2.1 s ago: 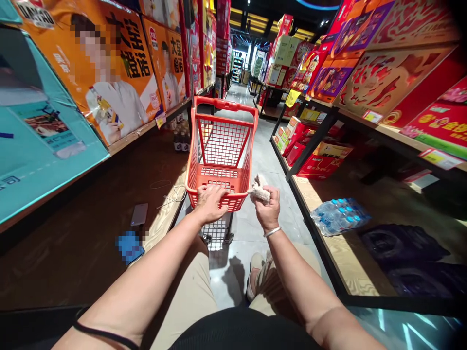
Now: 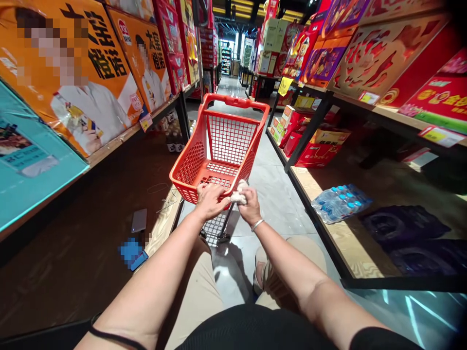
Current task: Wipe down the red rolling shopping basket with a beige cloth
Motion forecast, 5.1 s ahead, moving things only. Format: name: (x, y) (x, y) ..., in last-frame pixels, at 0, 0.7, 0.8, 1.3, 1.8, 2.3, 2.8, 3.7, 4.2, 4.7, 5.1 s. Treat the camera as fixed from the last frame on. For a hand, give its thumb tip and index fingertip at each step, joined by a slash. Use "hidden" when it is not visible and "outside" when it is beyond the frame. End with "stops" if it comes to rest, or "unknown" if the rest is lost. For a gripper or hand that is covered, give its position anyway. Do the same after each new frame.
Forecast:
red rolling shopping basket: (220, 156) (218, 159) (218, 159) (221, 162) (220, 163) (222, 161) (231, 161) (245, 163) (248, 163) (245, 162) (244, 162)
beige cloth: (239, 193) (243, 179) (246, 170) (239, 189) (246, 168) (238, 176) (248, 171) (247, 184) (260, 172) (253, 187) (254, 192)
left hand: (228, 198)/(228, 195) (222, 203)/(222, 201) (222, 204)/(222, 201) (223, 204)/(225, 197) (227, 201)/(223, 198) (221, 197)/(223, 194) (226, 197)/(223, 184) (228, 202)/(230, 182) (228, 197)/(228, 181) (235, 195)/(233, 177) (233, 195)/(230, 178)
right hand: (239, 200)/(237, 194) (240, 183)/(252, 166) (240, 182)/(249, 166) (239, 197)/(236, 184) (248, 169)/(243, 167) (238, 176)/(237, 175) (249, 175)/(244, 168) (245, 193)/(239, 189) (257, 183)/(252, 178) (252, 189)/(247, 187) (257, 192)/(252, 190)

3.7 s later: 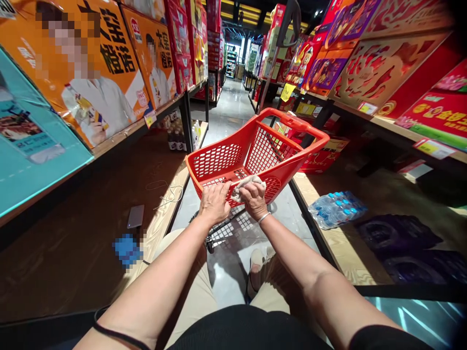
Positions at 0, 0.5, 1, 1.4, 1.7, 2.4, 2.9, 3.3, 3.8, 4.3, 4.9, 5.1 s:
red rolling shopping basket: (246, 163) (248, 163) (246, 163) (244, 163) (243, 166) (240, 166) (239, 168) (240, 167) (238, 169) stops
beige cloth: (247, 185) (260, 174) (252, 188) (253, 193) (266, 177) (273, 169) (270, 178) (242, 175) (310, 147) (264, 167) (297, 162) (272, 185)
left hand: (226, 201)/(229, 182) (227, 196)/(227, 181) (234, 195)/(233, 177) (232, 195)/(230, 177) (225, 193)/(225, 177) (225, 185)/(221, 171) (230, 187)/(232, 172) (231, 191)/(235, 174) (234, 190)/(236, 174) (231, 189)/(234, 174) (228, 188)/(228, 175) (227, 187)/(225, 175)
right hand: (244, 194)/(238, 190) (257, 184)/(251, 179) (251, 190)/(246, 187) (255, 193)/(251, 191) (270, 181)/(265, 173) (273, 178)/(269, 170) (274, 183)/(271, 176) (246, 179)/(241, 173) (304, 150)/(308, 148) (267, 167)/(265, 169) (293, 170)/(288, 159) (268, 192)/(265, 188)

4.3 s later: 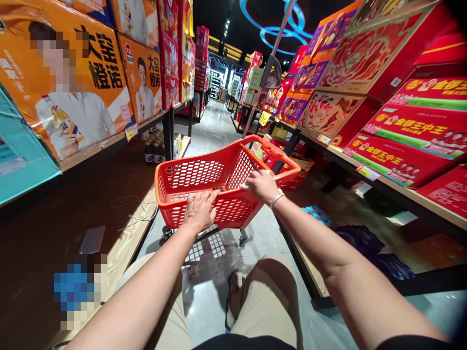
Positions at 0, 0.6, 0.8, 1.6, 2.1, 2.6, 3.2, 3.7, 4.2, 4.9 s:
red rolling shopping basket: (221, 186) (219, 187) (219, 185) (215, 186) (213, 184) (211, 184) (210, 185) (205, 187) (214, 186) (213, 187)
beige cloth: (246, 185) (274, 181) (253, 202) (249, 208) (237, 209) (242, 210) (242, 198) (276, 182) (273, 188) (274, 198)
left hand: (214, 207)/(217, 192) (211, 206)/(211, 192) (210, 205)/(208, 192) (225, 198)/(223, 182) (229, 198)/(230, 181) (226, 199)/(229, 182) (221, 198)/(221, 185) (217, 198)/(214, 187) (247, 201)/(246, 185) (238, 196)/(237, 189)
right hand: (248, 185)/(247, 186) (271, 188)/(267, 178) (250, 209)/(246, 205) (252, 212)/(245, 211) (234, 218)/(228, 213) (242, 215)/(236, 213) (239, 203)/(233, 199) (283, 184)/(274, 177) (276, 186)/(268, 182) (273, 203)/(269, 195)

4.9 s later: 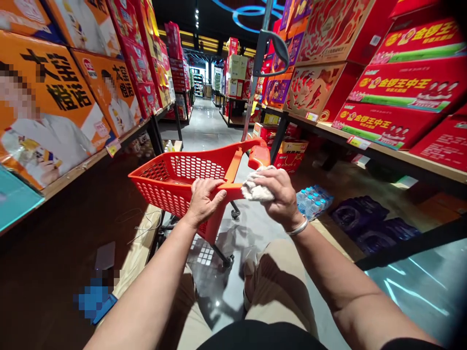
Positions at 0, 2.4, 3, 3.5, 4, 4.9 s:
red rolling shopping basket: (200, 187) (195, 186) (192, 186) (193, 186) (200, 187) (217, 181)
beige cloth: (257, 187) (226, 169) (222, 174) (219, 179) (268, 164) (277, 160)
left hand: (225, 191)/(225, 184) (214, 194)/(216, 189) (216, 196)/(217, 191) (213, 196)/(215, 191) (229, 211)/(228, 186) (240, 213)/(225, 201)
right hand: (257, 191)/(250, 184) (222, 168)/(226, 167) unknown

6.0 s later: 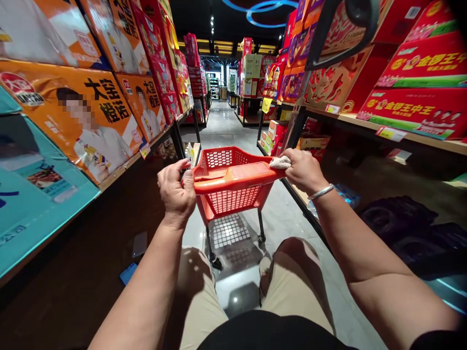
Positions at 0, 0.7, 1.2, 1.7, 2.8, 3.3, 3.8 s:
red rolling shopping basket: (230, 182) (229, 182) (224, 182) (222, 182) (218, 183) (218, 182) (232, 181)
beige cloth: (280, 162) (273, 171) (268, 178) (267, 190) (251, 208) (246, 203) (241, 198)
left hand: (191, 173)/(190, 162) (216, 177)/(212, 164) (239, 186)/(235, 175) (228, 183)/(232, 174) (227, 182)/(226, 175) (254, 194)/(255, 174) (217, 209)/(218, 196)

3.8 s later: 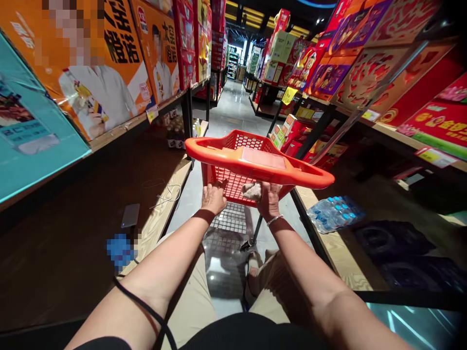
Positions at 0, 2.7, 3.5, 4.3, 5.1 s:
red rolling shopping basket: (244, 170) hidden (255, 171) (257, 169) (244, 165)
beige cloth: (252, 192) (258, 193) (240, 186) (343, 175) (317, 135)
right hand: (256, 196)/(256, 181) (263, 194)/(257, 190) (239, 192)/(231, 185) (344, 180)/(350, 161) (295, 146)/(310, 125)

